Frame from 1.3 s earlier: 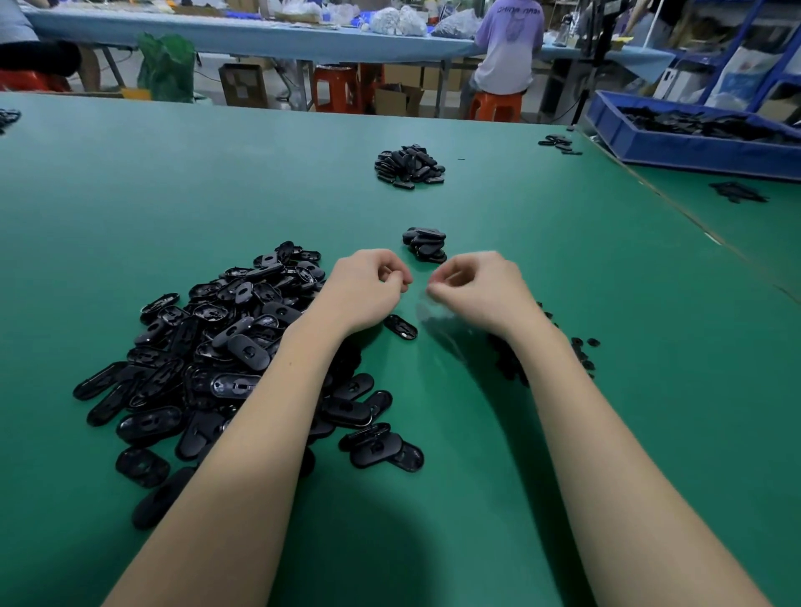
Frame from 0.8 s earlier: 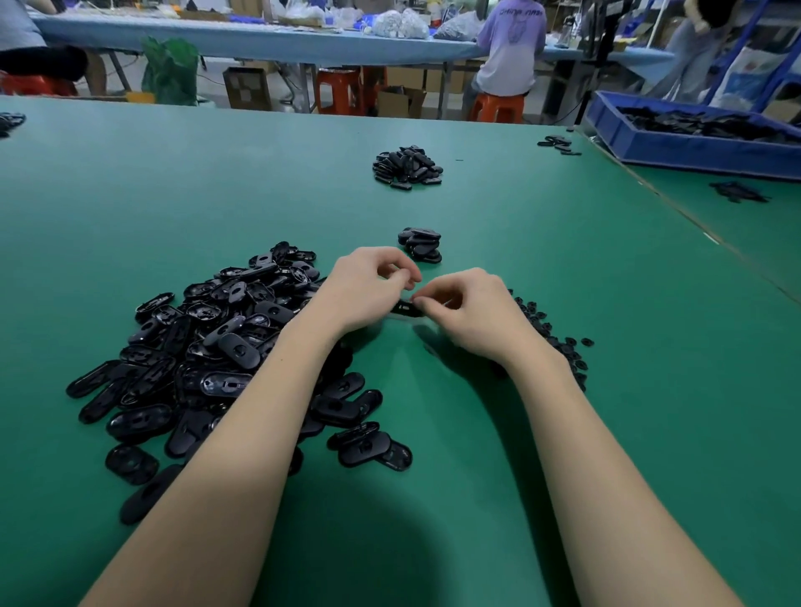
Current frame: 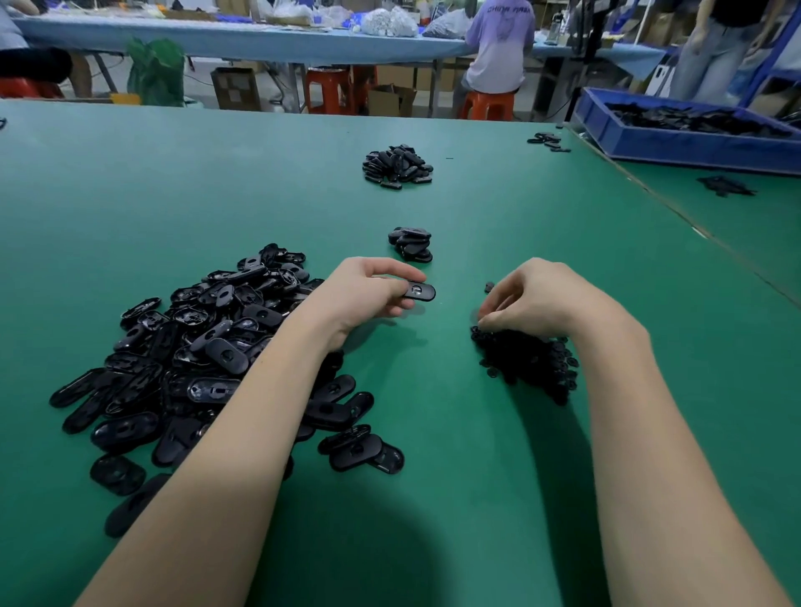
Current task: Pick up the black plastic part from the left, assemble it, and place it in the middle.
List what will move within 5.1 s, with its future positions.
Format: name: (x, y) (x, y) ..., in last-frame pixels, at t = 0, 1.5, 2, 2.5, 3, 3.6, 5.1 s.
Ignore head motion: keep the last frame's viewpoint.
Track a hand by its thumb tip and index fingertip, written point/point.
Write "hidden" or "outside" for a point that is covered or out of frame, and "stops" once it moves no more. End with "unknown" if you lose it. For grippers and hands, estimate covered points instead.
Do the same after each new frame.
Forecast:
black oval plastic shell: (419, 290) (423, 280) (425, 281) (423, 278) (418, 275) (414, 266) (413, 234)
left hand: (403, 285)/(420, 282) (402, 239)/(431, 269) (412, 254)/(432, 274) (416, 286)/(428, 273) (416, 289)/(426, 273) (411, 281)/(418, 266) (334, 224)/(365, 246)
right hand: (477, 323)/(477, 319) (434, 271)/(440, 273) (424, 274)/(441, 270) (425, 281)/(438, 284) (426, 279)/(436, 285) (421, 272)/(430, 268) (344, 321)/(333, 306)

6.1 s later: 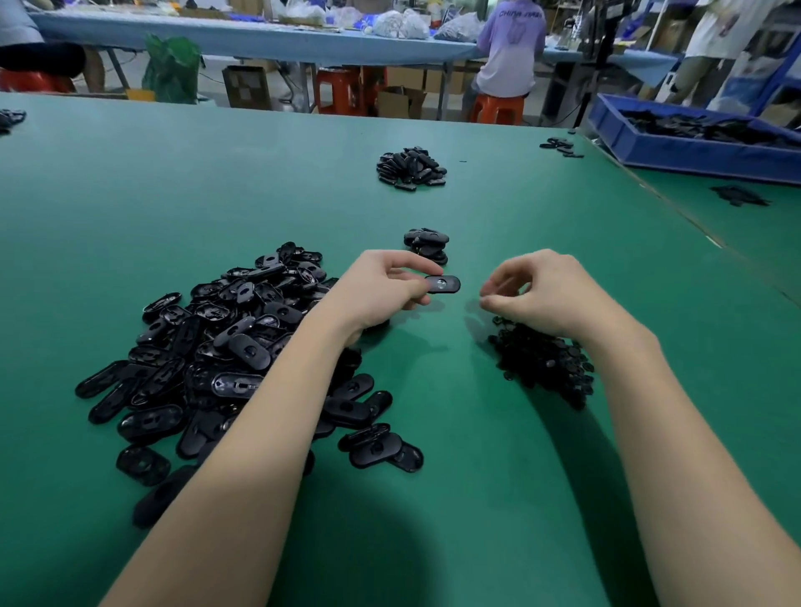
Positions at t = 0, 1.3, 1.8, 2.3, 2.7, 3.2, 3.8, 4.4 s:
black oval plastic shell: (439, 284) (427, 266) (433, 274) (445, 276) (446, 274) (446, 265) (443, 277) (444, 283)
small black plastic button: hidden (482, 339) (472, 323) (452, 279) (453, 279) hidden hidden hidden
left hand: (432, 285)/(439, 278) (418, 272)/(426, 264) (421, 277)/(430, 260) (444, 288)/(437, 267) (448, 287)/(441, 266) (443, 277)/(435, 259) (441, 286)/(442, 273) (443, 296)/(446, 284)
right hand: (480, 303)/(483, 301) (485, 331)/(481, 325) (477, 318)/(472, 322) (456, 271)/(455, 275) (457, 270)/(458, 276) (453, 257)/(461, 272) (453, 281)/(458, 285) (449, 290)/(461, 292)

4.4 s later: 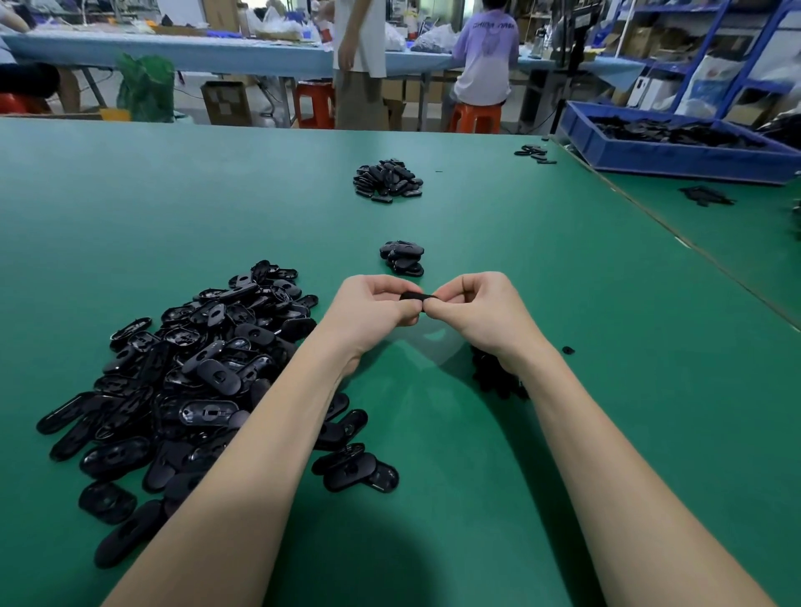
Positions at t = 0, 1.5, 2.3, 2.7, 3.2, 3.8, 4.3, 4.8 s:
black oval plastic shell: (417, 297) (410, 249) stops
black oval plastic shell: hidden hidden (378, 316) (404, 298) (415, 312) (413, 316) (414, 309) (418, 304)
left hand: (417, 309)/(419, 297) (371, 334)/(370, 322) (364, 295)/(388, 297) (401, 309)/(410, 292) (419, 321)/(405, 306) (419, 325)/(404, 310) (415, 320)/(404, 305) (419, 314)/(413, 297)
right hand: (422, 303)/(435, 305) (431, 299)/(427, 297) (372, 316)/(386, 309) (405, 307)/(410, 293) (505, 300)/(490, 292) (487, 310)/(481, 308) (432, 309)/(435, 305) (431, 303)/(432, 295)

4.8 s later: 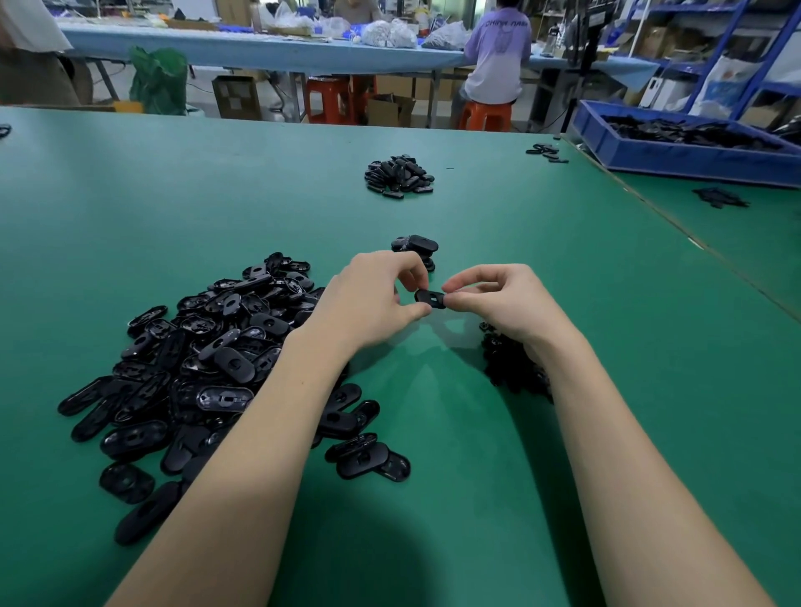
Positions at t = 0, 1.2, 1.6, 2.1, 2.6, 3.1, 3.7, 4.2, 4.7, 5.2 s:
black oval plastic shell: (431, 298) (434, 286) (429, 282) (429, 286) (429, 287) (427, 283) (419, 269) (425, 268) stops
black oval plastic shell: (381, 326) (381, 326) (381, 326) (381, 326) (381, 326) (381, 326) (387, 317) (422, 301) (423, 294) (422, 285)
left hand: (431, 308)/(425, 291) (430, 298)/(430, 279) (434, 292)/(428, 280) (431, 299)/(427, 284) (427, 301)/(425, 286) (414, 284)/(416, 277) (395, 320)/(394, 305) (409, 303)/(422, 291) (409, 307)/(413, 287) (409, 304)/(419, 278)
right hand: (444, 297)/(444, 289) (434, 287)/(442, 288) (433, 288)/(445, 291) (438, 296)/(447, 297) (436, 296)/(449, 299) (429, 291)/(434, 278) (433, 271)/(438, 259) (459, 292)/(455, 299) (485, 323)/(484, 318) (439, 277)/(442, 281)

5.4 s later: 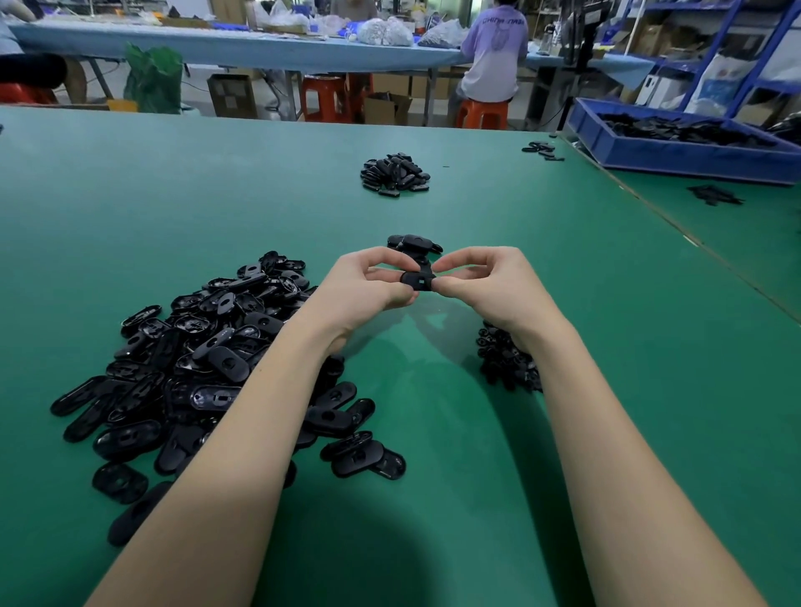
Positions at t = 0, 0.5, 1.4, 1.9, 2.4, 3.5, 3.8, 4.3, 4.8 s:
left hand: (408, 299)/(415, 275) (417, 296)/(427, 275) (413, 296)/(417, 282) (416, 297)/(417, 283) (378, 270)/(386, 265) (325, 267)/(327, 258) (314, 300)/(318, 282) (313, 298)/(321, 289) (371, 270)/(382, 253)
right hand: (434, 279)/(434, 276) (429, 277)/(441, 272) (424, 285)/(433, 288) (426, 288)/(437, 290) (432, 279)/(433, 270) (383, 304)/(381, 307) (379, 305)/(375, 311) (375, 307)/(372, 313) (400, 266)/(395, 258)

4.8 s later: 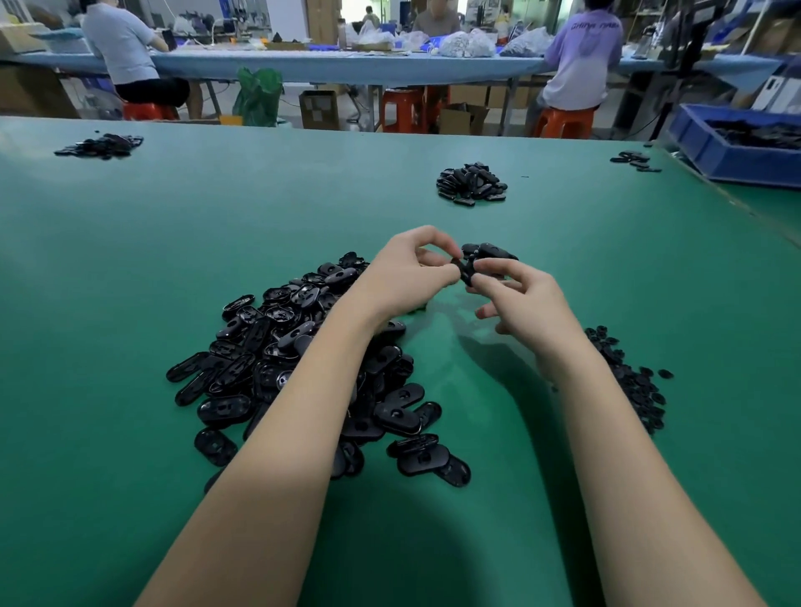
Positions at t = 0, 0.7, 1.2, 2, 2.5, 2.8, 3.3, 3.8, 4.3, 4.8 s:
black oval plastic shell: (464, 269) (501, 301) (498, 303) (489, 291) (487, 281) (486, 280) (488, 279) (490, 284) (493, 286) (485, 275)
left hand: (447, 276)/(460, 260) (497, 310)/(497, 294) (493, 311)/(494, 296) (486, 301)/(490, 290) (490, 288)/(498, 279) (486, 286)/(492, 279) (491, 286)/(493, 278) (495, 291)/(493, 284) (471, 274)/(469, 267) (421, 253)/(437, 253)
right hand: (476, 274)/(472, 266) (582, 303)/(572, 304) (573, 313)/(560, 307) (499, 290)/(502, 289) (493, 281)/(507, 287) (495, 286)/(505, 287) (498, 286)/(508, 289) (497, 292)/(511, 294) (497, 295)/(504, 286) (499, 268)/(505, 262)

